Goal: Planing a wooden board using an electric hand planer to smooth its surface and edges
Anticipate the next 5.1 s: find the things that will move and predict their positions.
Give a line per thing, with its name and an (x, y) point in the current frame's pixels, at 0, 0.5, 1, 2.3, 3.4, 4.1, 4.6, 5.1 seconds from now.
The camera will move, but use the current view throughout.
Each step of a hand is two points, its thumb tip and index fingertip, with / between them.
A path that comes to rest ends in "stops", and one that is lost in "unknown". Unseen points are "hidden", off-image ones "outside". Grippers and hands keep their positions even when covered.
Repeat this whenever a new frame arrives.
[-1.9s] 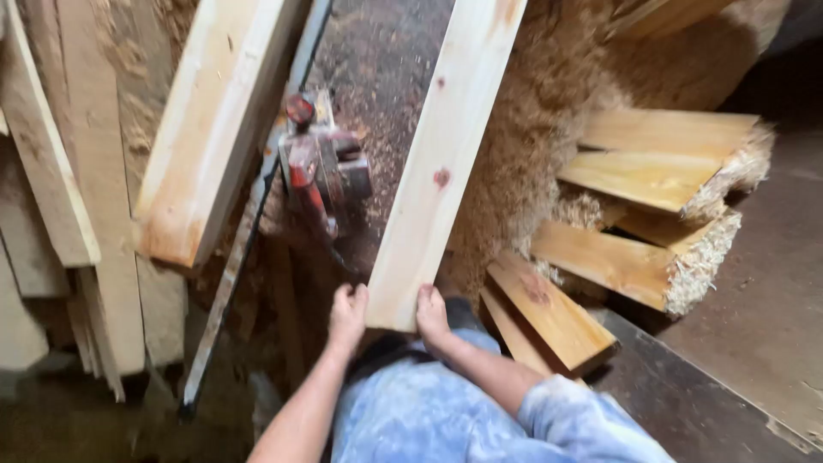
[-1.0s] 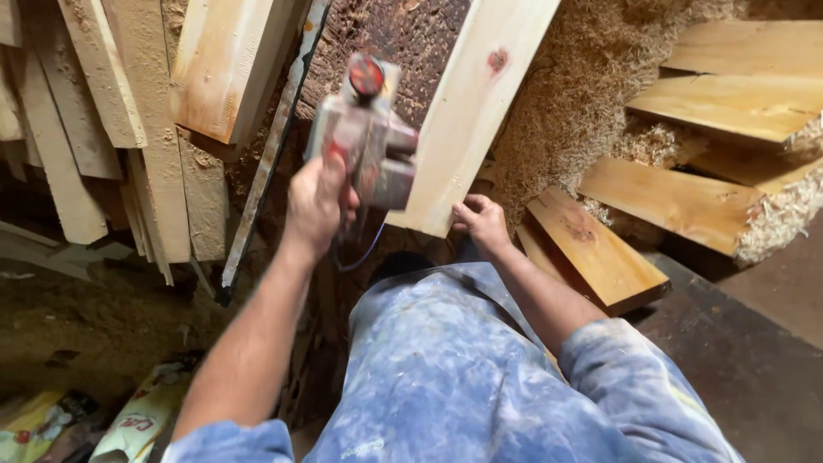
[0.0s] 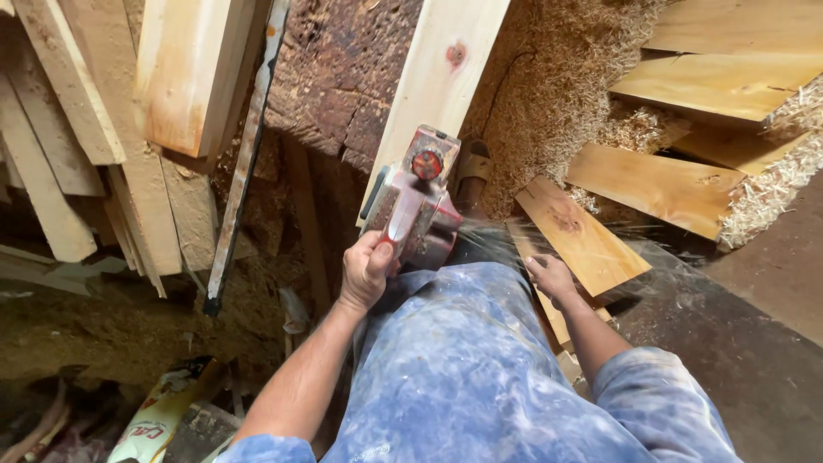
red and grey electric hand planer: (411, 208) (454, 85) outside (382, 269) (419, 126) outside outside (381, 208)
blue power cord: (384, 224) (410, 205) (436, 157) hidden (393, 255) (537, 88) (526, 118) (489, 247)
left hand: (392, 245)/(397, 252) (439, 85)/(438, 118) outside (353, 309)/(366, 314) (394, 136)/(399, 169) outside outside (352, 234)/(364, 257)
right hand: (525, 258)/(533, 256) (552, 250)/(558, 256) (554, 250)/(554, 253) (357, 238)/(363, 218) (403, 280)/(406, 273) (571, 166)/(582, 174) (599, 176)/(619, 192) (511, 197)/(519, 208)

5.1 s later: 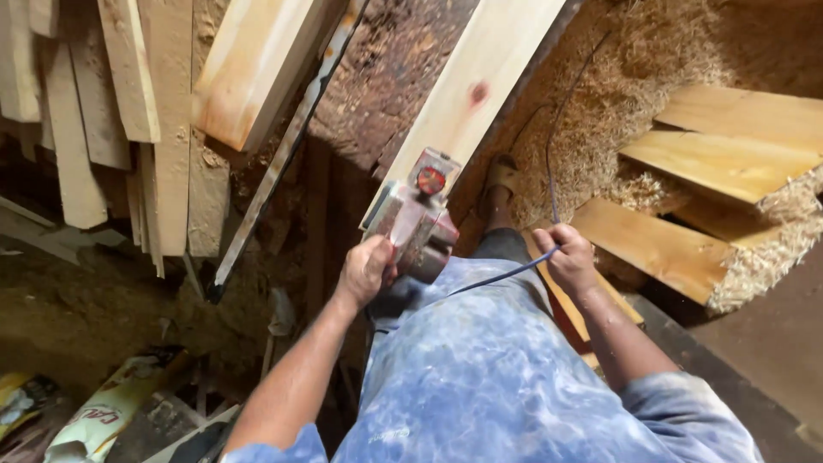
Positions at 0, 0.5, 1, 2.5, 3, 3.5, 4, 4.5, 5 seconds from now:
red and grey electric hand planer: (411, 221) (376, 281) (417, 219) outside (387, 265) (394, 238) (495, 63) outside outside
blue power cord: (508, 274) (457, 315) (484, 307) (529, 255) (435, 323) (445, 325) (496, 261) (590, 109) outside
left hand: (389, 239)/(392, 264) (351, 309)/(357, 320) (391, 245)/(392, 263) (541, 22)/(529, 11) (377, 310)/(371, 288) (377, 280)/(371, 262) (473, 102)/(464, 94) outside outside
right hand: (536, 231)/(541, 243) (480, 271)/(491, 279) (508, 266)/(514, 278) (607, 240)/(604, 252) (454, 262)/(460, 262) (475, 277)/(482, 279) (565, 210)/(566, 217) (693, 129)/(687, 142) outside

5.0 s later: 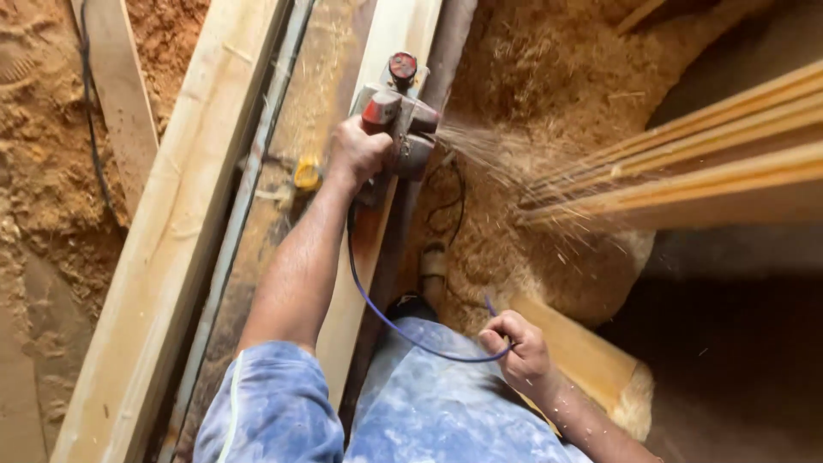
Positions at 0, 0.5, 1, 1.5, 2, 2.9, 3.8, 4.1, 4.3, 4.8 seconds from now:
red and grey electric hand planer: (393, 126) outside outside outside outside (392, 1) (300, 308) (201, 433) (187, 447) outside
blue power cord: (411, 341) (455, 23) outside outside outside hidden hidden outside outside outside
left hand: (385, 141)/(381, 135) outside outside outside outside outside (301, 281)/(311, 269) (238, 419)/(229, 400) outside outside
right hand: (485, 333)/(486, 340) (498, 186)/(504, 196) (505, 1)/(505, 5) outside outside outside (430, 216)/(429, 193) (594, 313)/(606, 328) (591, 401)/(601, 420) outside

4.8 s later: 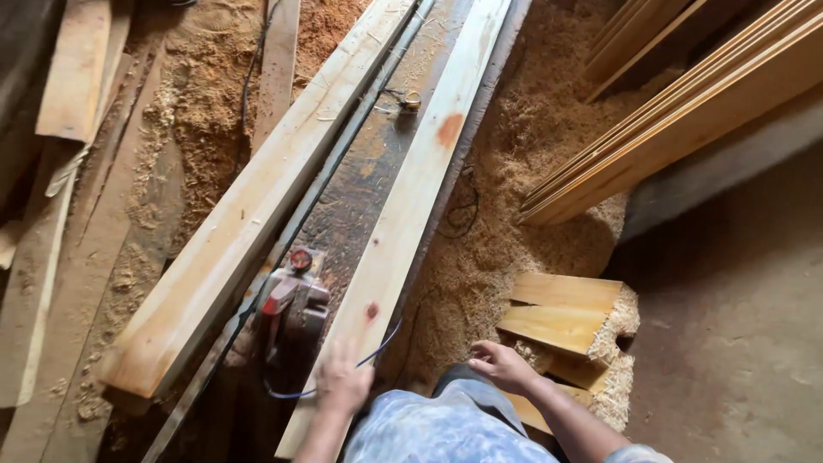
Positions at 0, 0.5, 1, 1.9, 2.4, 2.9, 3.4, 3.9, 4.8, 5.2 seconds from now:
long pale wooden board with knots: (414, 193) (414, 193) (413, 219) (490, 177) (509, 201) (541, 231) (534, 265) (351, 240) (422, 282) (445, 296)
blue power cord: (360, 364) outside outside outside outside outside outside outside hidden hidden
left hand: (369, 368)/(352, 338) outside (314, 403)/(314, 419) outside outside outside outside outside outside outside
right hand: (469, 363)/(469, 350) (442, 412)/(444, 400) (376, 462)/outside outside outside outside outside outside outside outside

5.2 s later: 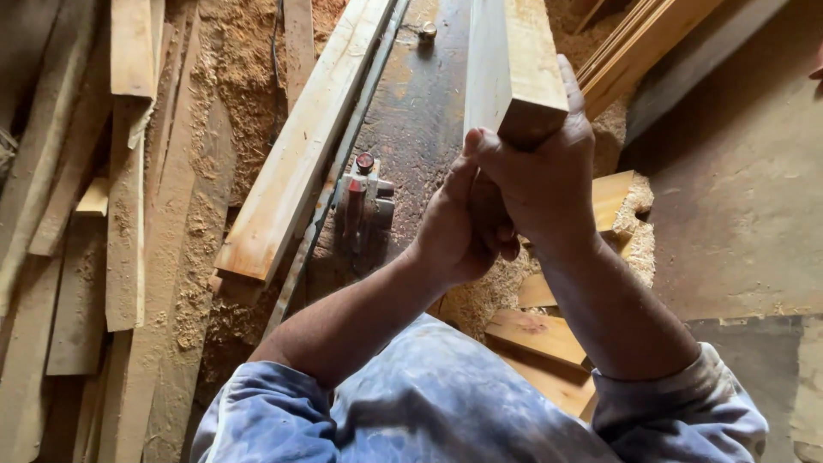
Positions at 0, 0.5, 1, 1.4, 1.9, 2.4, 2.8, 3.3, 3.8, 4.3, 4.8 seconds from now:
red and grey electric hand planer: (364, 202) (364, 202) (364, 202) (364, 202) (411, 108) (423, 164) (430, 304) (449, 250) (521, 106) (463, 240) (446, 282)
long pale wooden board with knots: (512, 71) (516, 79) (453, 178) (435, 178) (440, 170) stops
blue power cord: hidden hidden hidden hidden hidden (391, 279) (412, 267) (438, 253) (463, 239) (457, 270) (453, 300)
left hand: (471, 141)/(522, 178) (473, 144)/(517, 180) (434, 293)/(417, 290) (389, 314)/(387, 330) (347, 186)/(345, 198) (377, 222)/(378, 247) (413, 360)/(415, 373) (427, 307)/(430, 322) (459, 168)/(456, 191) (425, 321)/(425, 341) (422, 366)/(422, 380)
right hand: (480, 135)/(519, 72) (479, 134)/(522, 71) (452, 272)/(448, 263) (430, 305)/(418, 319) (430, 297)/(429, 303) (460, 280)/(429, 297) (461, 286)/(428, 300) (461, 289)/(433, 306) (479, 277)/(442, 295) (445, 280)/(447, 256) (421, 311)/(419, 284)

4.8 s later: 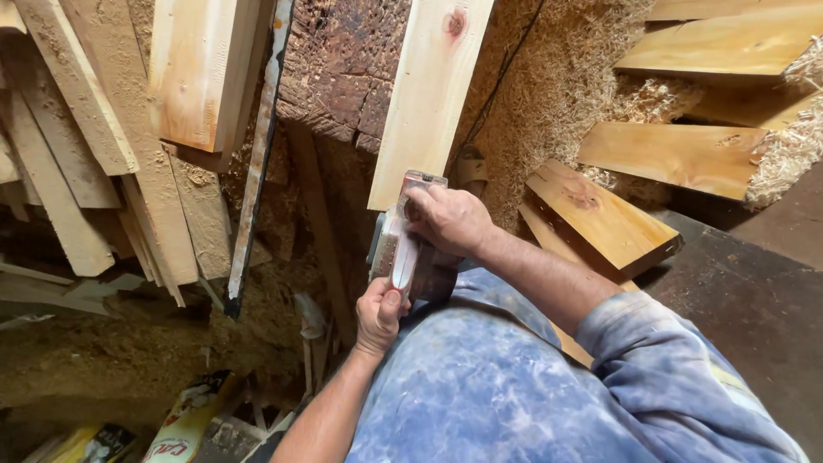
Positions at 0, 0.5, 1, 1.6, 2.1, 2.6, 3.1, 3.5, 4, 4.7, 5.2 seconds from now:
red and grey electric hand planer: (411, 244) (430, 168) outside (408, 246) (449, 118) outside outside (409, 57) (359, 261) (371, 198) (406, 63)
blue power cord: (446, 223) (439, 251) (458, 131) (464, 197) (466, 226) (508, 120) (556, 30) (537, 156) (442, 292) (458, 278) (486, 240)
left hand: (400, 292)/(403, 298) (415, 213)/(419, 224) outside/(485, 30) (388, 292)/(398, 297) (423, 144)/(427, 171) outside outside (402, 81)/(415, 119) (348, 295)/(360, 304) (360, 230)/(368, 251) (392, 95)/(403, 126)
right hand: (406, 228)/(406, 192) (419, 140)/(441, 103) (521, 209)/(541, 187) (451, 274)/(455, 256) (423, 266)/(431, 260) (572, 180)/(579, 189) (614, 130)/(624, 132) (591, 71)/(600, 75) (463, 236)/(475, 234) (495, 212)/(508, 217) (544, 165)/(552, 173)

